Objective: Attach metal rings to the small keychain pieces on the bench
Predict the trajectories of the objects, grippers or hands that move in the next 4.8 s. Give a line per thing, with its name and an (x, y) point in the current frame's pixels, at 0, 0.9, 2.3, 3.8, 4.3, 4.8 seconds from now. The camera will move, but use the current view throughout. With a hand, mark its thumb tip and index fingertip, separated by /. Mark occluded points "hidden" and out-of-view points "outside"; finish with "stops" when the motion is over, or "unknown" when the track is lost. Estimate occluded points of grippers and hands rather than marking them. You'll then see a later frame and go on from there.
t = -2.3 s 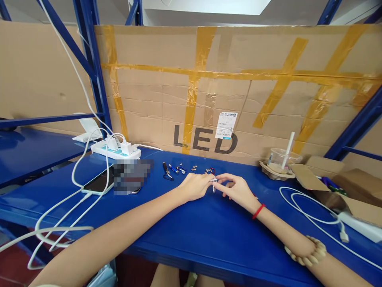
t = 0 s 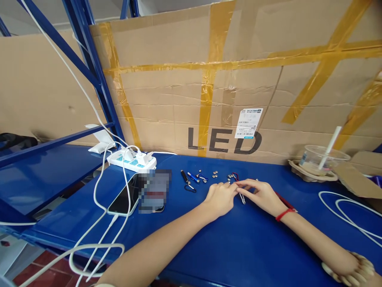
left hand: (237, 191)/(236, 189) (232, 193)/(235, 190) (241, 191)/(243, 189) (241, 199)/(239, 203) (243, 198)/(242, 203) (242, 200)/(238, 203)
right hand: (237, 189)/(234, 186) (235, 191)/(232, 184) (241, 185)/(232, 188) (238, 190)/(235, 199) stops

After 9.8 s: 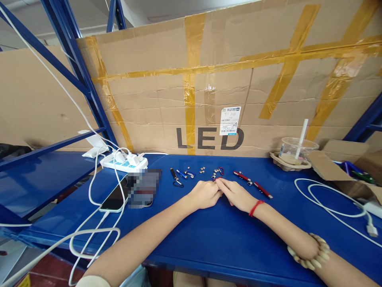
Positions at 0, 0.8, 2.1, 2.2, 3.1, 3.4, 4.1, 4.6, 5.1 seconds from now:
left hand: (222, 191)/(220, 192) (220, 191)/(219, 193) (217, 182)/(217, 181) (217, 182)/(217, 182) (219, 183)/(217, 182) (218, 181)/(218, 183) (223, 183)/(220, 184) (222, 187)/(218, 186) (222, 187)/(219, 186)
right hand: (216, 181)/(218, 191) (216, 181)/(216, 190) (217, 176)/(215, 180) (217, 177)/(216, 180) (216, 178)/(214, 182) (216, 179)/(214, 181) (222, 179)/(220, 186) (221, 182)/(222, 192) (221, 182)/(218, 185)

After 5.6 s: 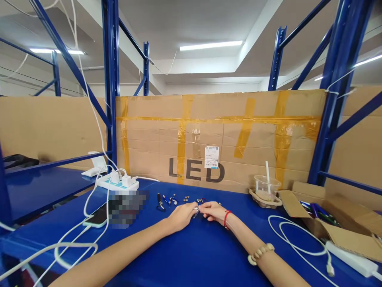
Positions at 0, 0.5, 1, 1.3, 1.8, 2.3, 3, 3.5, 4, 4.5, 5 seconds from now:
left hand: (196, 209)/(195, 214) (193, 206)/(196, 207) (195, 206)/(197, 208) (197, 208)/(199, 209) (197, 211)/(199, 215) (195, 209)/(202, 206) (197, 210)/(202, 208) (198, 209)/(200, 206) stops
right hand: (196, 209)/(199, 211) (195, 203)/(196, 204) (197, 207)/(197, 206) (199, 207)/(199, 205) (197, 211)/(200, 212) (198, 206)/(202, 212) (199, 200)/(191, 204) (202, 201)/(201, 206) (192, 219)/(198, 218) (195, 217)/(196, 214) (198, 209)/(201, 210)

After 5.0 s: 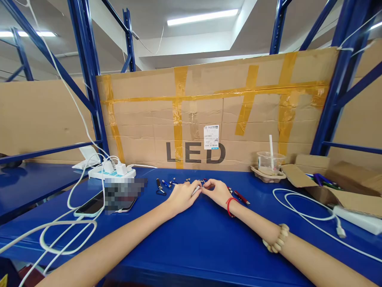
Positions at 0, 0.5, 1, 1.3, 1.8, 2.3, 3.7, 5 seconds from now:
right hand: (200, 188)/(203, 189) (201, 182)/(201, 181) (203, 183)/(201, 180) (201, 182)/(200, 182) (200, 181)/(200, 182) (200, 185)/(199, 183) (203, 184)/(204, 179) (200, 190)/(202, 185)

